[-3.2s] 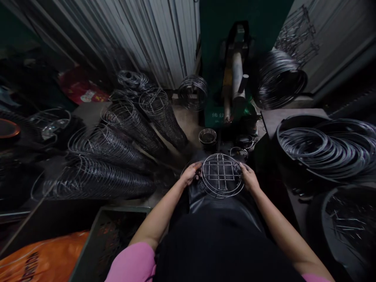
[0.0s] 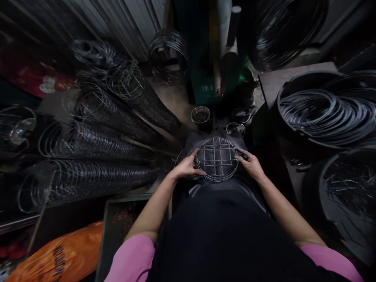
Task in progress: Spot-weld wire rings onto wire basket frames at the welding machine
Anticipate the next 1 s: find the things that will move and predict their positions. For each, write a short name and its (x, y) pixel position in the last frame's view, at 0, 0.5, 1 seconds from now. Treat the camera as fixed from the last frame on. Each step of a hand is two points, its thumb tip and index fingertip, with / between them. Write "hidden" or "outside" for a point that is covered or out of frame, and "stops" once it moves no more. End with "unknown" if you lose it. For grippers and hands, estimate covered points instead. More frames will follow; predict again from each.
small wire ring: (187, 163) (169, 138) (215, 139)
left hand: (204, 172)/(198, 147) (165, 134)/(166, 130) (193, 139)/(194, 131)
right hand: (235, 156)/(235, 148) (244, 148)/(239, 147) (235, 146)/(229, 144)

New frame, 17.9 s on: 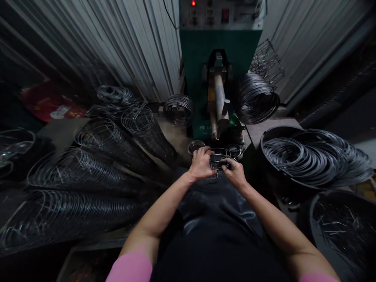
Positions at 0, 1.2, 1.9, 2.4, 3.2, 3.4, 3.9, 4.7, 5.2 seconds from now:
round wire basket frame: (216, 163) (215, 155) (215, 150) (216, 147) (215, 145) (214, 144) (213, 143) (218, 160) (219, 163)
left hand: (215, 170)/(214, 154) (213, 163)/(211, 146) (214, 152)/(211, 138) (214, 148)/(210, 135) (215, 142)/(210, 130) (215, 141)/(211, 129) (205, 148)/(196, 131) (217, 170)/(215, 150) (217, 170)/(215, 156)
right hand: (223, 165)/(219, 163) (219, 161)/(214, 160) (223, 152)/(215, 149) (225, 146)/(222, 145) (228, 144)/(231, 142) (237, 153)/(237, 154) (252, 168)/(251, 167) (227, 167)/(225, 161) (223, 170)/(217, 165)

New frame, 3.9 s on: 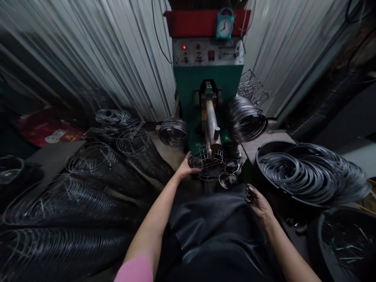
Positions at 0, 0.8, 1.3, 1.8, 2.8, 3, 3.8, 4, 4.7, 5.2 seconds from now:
round wire basket frame: (209, 163) (214, 182) (215, 186) (213, 178) (209, 172) (210, 170) (213, 169) (213, 169) (209, 163) (209, 163)
left hand: (201, 169)/(191, 151) (213, 193)/(210, 171) (214, 194)/(211, 178) (212, 188)/(209, 171) (211, 171)/(208, 157) (211, 170)/(208, 157) (212, 170)/(208, 157) (211, 170)/(207, 157) (209, 163)/(203, 151) (209, 163)/(205, 151)
right hand: (250, 188)/(249, 186) (224, 189)/(222, 183) (220, 193)/(213, 188) (217, 185)/(212, 183) (214, 168)/(211, 168) (214, 168)/(211, 166) (225, 175)/(227, 170) (237, 187)/(237, 187) (242, 197)/(243, 196) (245, 197)/(244, 195)

